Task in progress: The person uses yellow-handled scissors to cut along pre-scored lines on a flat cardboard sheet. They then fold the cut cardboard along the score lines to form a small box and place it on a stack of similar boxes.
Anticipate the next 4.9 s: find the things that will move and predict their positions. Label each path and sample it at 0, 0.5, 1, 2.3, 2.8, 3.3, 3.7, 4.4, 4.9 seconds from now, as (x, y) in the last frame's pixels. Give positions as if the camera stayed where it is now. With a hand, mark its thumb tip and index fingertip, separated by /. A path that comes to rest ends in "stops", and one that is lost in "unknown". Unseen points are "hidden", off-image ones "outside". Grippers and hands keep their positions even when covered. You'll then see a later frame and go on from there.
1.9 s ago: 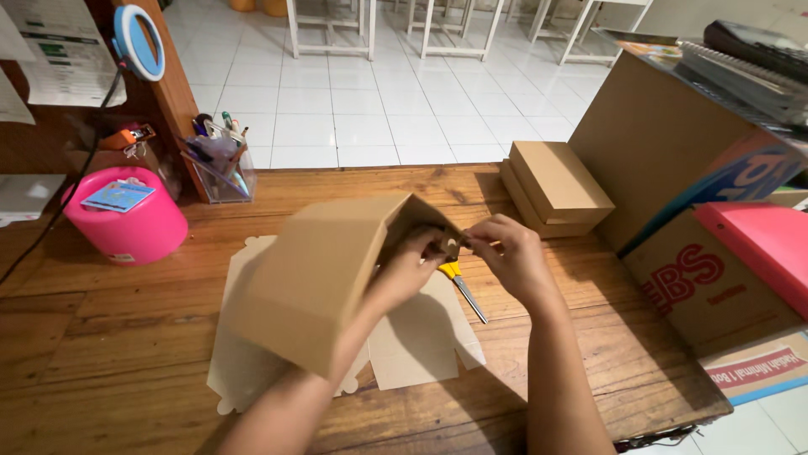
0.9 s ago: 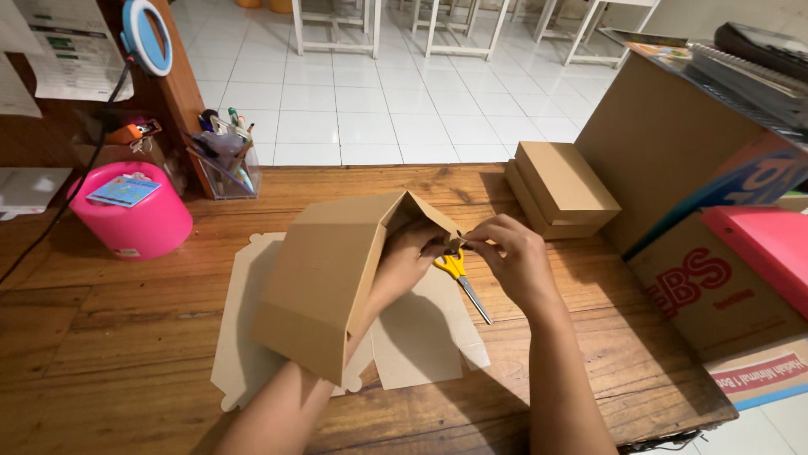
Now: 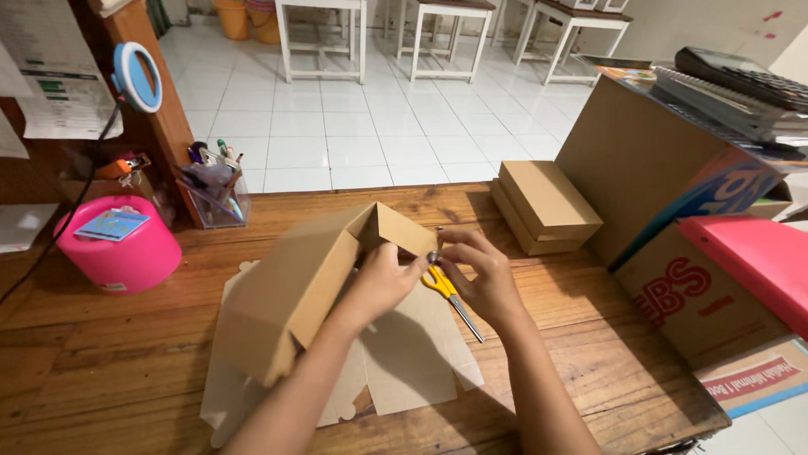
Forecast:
brown folding cardboard box: (322, 281) (399, 264) (386, 248) (377, 241) (375, 228) (374, 239) (343, 227) (367, 271) (305, 297)
left hand: (425, 258)/(411, 251) (452, 319)/(440, 315) (429, 249)/(421, 254) (388, 225)/(391, 220) (388, 221)/(397, 216) (392, 220)/(398, 219) (362, 247)/(355, 239) (352, 268)/(374, 232) (361, 270)/(355, 275)
right hand: (442, 262)/(446, 255) (435, 276)/(454, 233) (426, 289)/(454, 236) (415, 281)/(424, 265) (413, 220)/(433, 219) (412, 225)/(421, 217) (466, 215)/(467, 181) (445, 219)/(423, 173) (419, 251)/(401, 220)

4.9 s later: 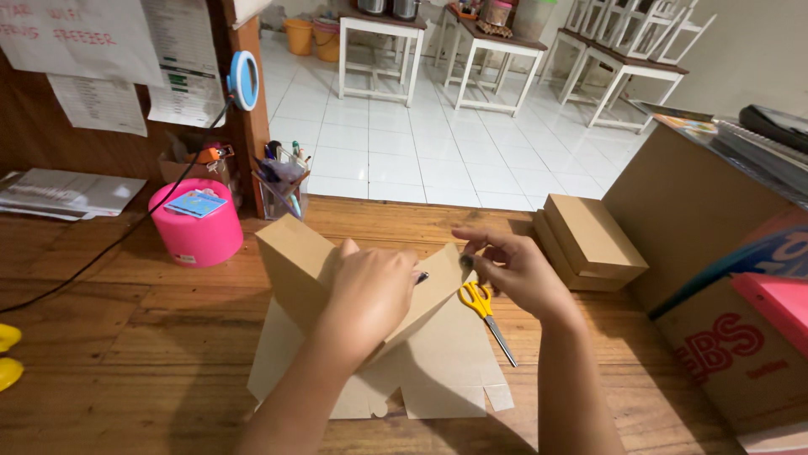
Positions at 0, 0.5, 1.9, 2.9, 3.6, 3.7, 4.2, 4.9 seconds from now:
brown folding cardboard box: (360, 288) (351, 292) (361, 299) (492, 231) (434, 253) (429, 248) (375, 227) (390, 237)
left hand: (415, 271)/(408, 276) (398, 253)/(393, 264) (416, 263)/(423, 251) (461, 267)/(471, 239) (432, 220)/(432, 250) (445, 232)/(439, 258) (407, 208)/(410, 206) (439, 244)/(435, 225)
right hand: (470, 261)/(455, 231) (443, 251)/(435, 234) (442, 278)/(445, 245) (589, 214)/(583, 187) (526, 228)/(521, 222) (522, 216)/(523, 221) (466, 245)/(468, 239) (461, 251)/(468, 246)

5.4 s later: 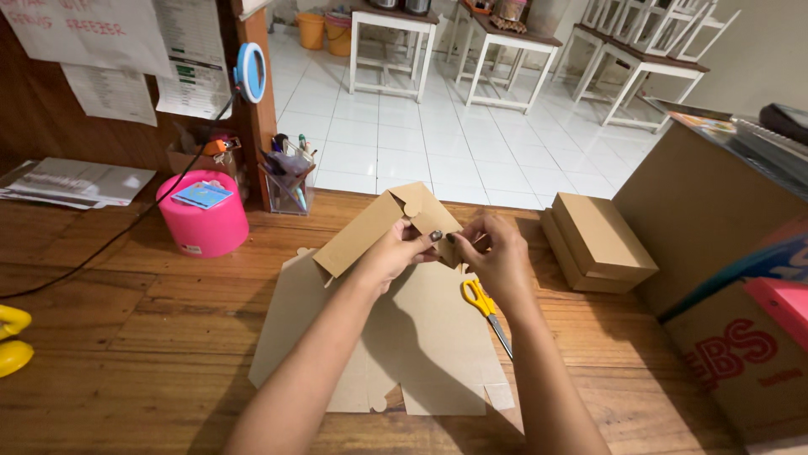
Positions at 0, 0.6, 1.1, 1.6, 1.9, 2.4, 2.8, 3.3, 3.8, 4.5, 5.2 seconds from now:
brown folding cardboard box: (389, 230) (390, 226) (399, 259) (397, 269) (397, 271) (398, 271) (399, 270) (409, 266) (461, 280) (445, 284) (432, 278)
left hand: (435, 234)/(433, 225) (432, 228)/(433, 229) (418, 240)/(430, 243) (425, 259)/(435, 261) (426, 252)/(436, 247) (423, 244)/(434, 245) (425, 243)/(429, 238) (451, 263)/(455, 253) (501, 310)/(507, 300) (466, 245)/(469, 235) (460, 239)/(462, 232)
right hand: (456, 238)/(466, 239) (451, 234)/(452, 235) (448, 247)/(443, 207) (447, 250)/(440, 232) (452, 251)/(445, 232) (454, 252)/(443, 246) (462, 260)/(442, 246) (466, 261)/(465, 225) (504, 255)/(524, 226) (469, 259)/(503, 235) (502, 238)/(500, 230)

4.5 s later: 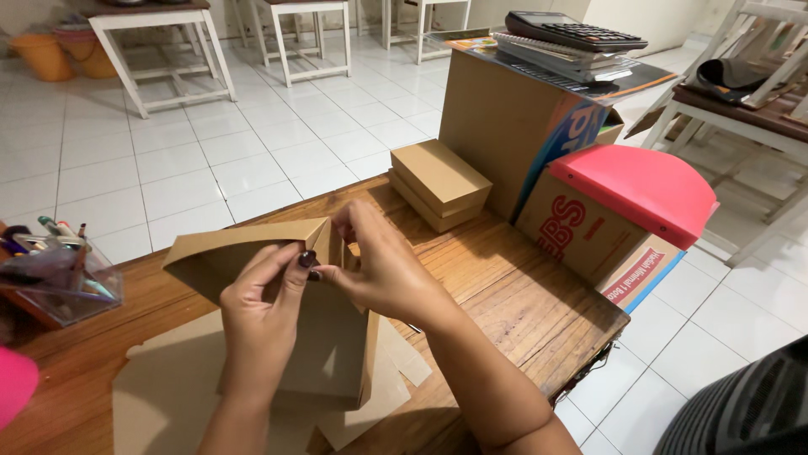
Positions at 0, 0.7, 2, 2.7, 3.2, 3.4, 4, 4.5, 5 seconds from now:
brown folding cardboard box: (303, 310) (295, 304) (264, 316) (255, 315) (260, 309) (268, 303) (313, 224) (301, 243) (294, 220)
left hand: (305, 259)/(306, 246) (307, 249)/(305, 241) (302, 251)/(294, 235) (287, 246)/(286, 238) (271, 245)/(267, 233) (241, 242)/(240, 231) (233, 248)/(182, 213) (200, 234)/(213, 261) (221, 234)/(205, 226)
right hand: (316, 271)/(337, 232) (343, 232)/(338, 224) (329, 242)/(312, 232) (314, 236)/(307, 231) (297, 260)/(274, 243) (279, 286)/(279, 229) (368, 203)/(363, 154) (357, 193)/(346, 181) (363, 191)/(345, 170)

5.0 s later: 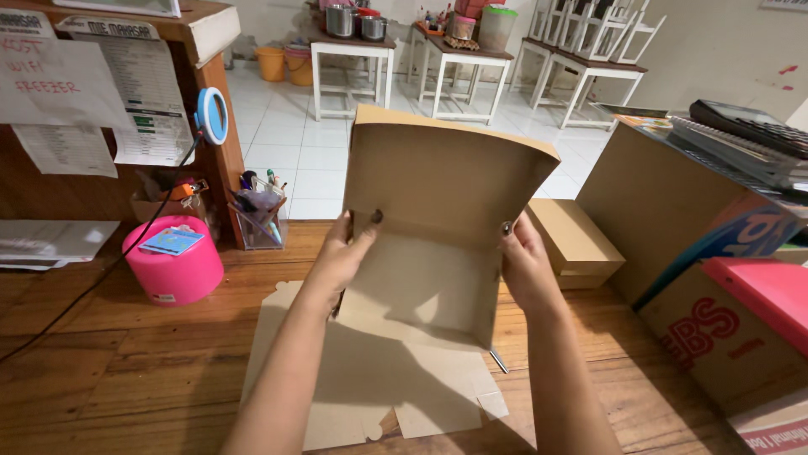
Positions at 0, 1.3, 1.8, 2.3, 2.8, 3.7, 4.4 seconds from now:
brown folding cardboard box: (436, 227) (455, 280) (446, 281) (429, 278) (426, 282) (415, 273) (429, 267)
left hand: (380, 220)/(365, 211) (419, 247)/(428, 234) (408, 244)/(410, 249) (384, 239)/(397, 242) (371, 228)/(385, 236) (350, 221)/(365, 227) (372, 221)/(375, 229)
right hand: (505, 222)/(492, 200) (452, 255)/(440, 246) (445, 246)/(435, 247) (449, 245)/(442, 245) (457, 239)/(454, 239) (477, 235)/(469, 232) (529, 217)/(506, 205)

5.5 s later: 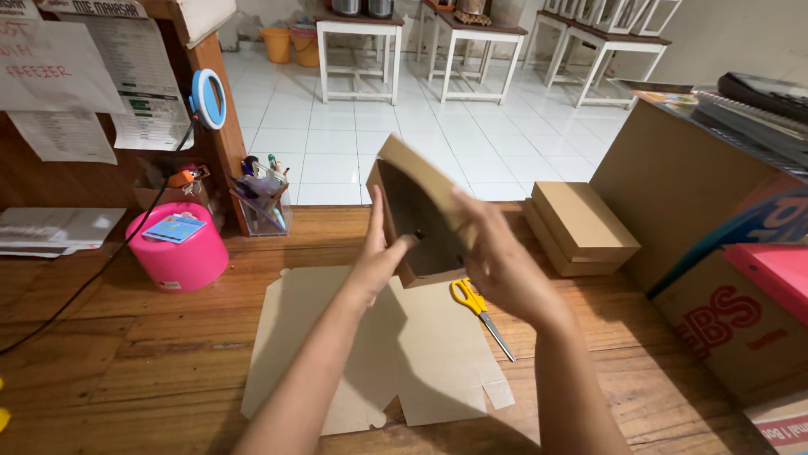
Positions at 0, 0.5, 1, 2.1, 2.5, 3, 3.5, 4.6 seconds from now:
brown folding cardboard box: (423, 215) (424, 228) (434, 231) (441, 198) (446, 241) (605, 170) (596, 198) (588, 195)
yellow-handled scissors: (481, 315) (481, 315) (481, 315) (481, 315) (481, 315) (481, 315) (481, 315) (474, 287)
left hand: (416, 235)/(374, 185) (418, 236)/(400, 195) (414, 239)/(420, 196) (447, 247)/(413, 182) (390, 231)/(367, 172) (404, 262)/(385, 208) (401, 286)/(384, 241) (434, 380)/(416, 291)
right hand: (471, 257)/(458, 193) (454, 262)/(450, 194) (450, 254)/(449, 199) (450, 243)/(475, 201) (521, 261)/(526, 194) (604, 213)/(629, 181) (591, 243)/(590, 208) (474, 286)/(495, 268)

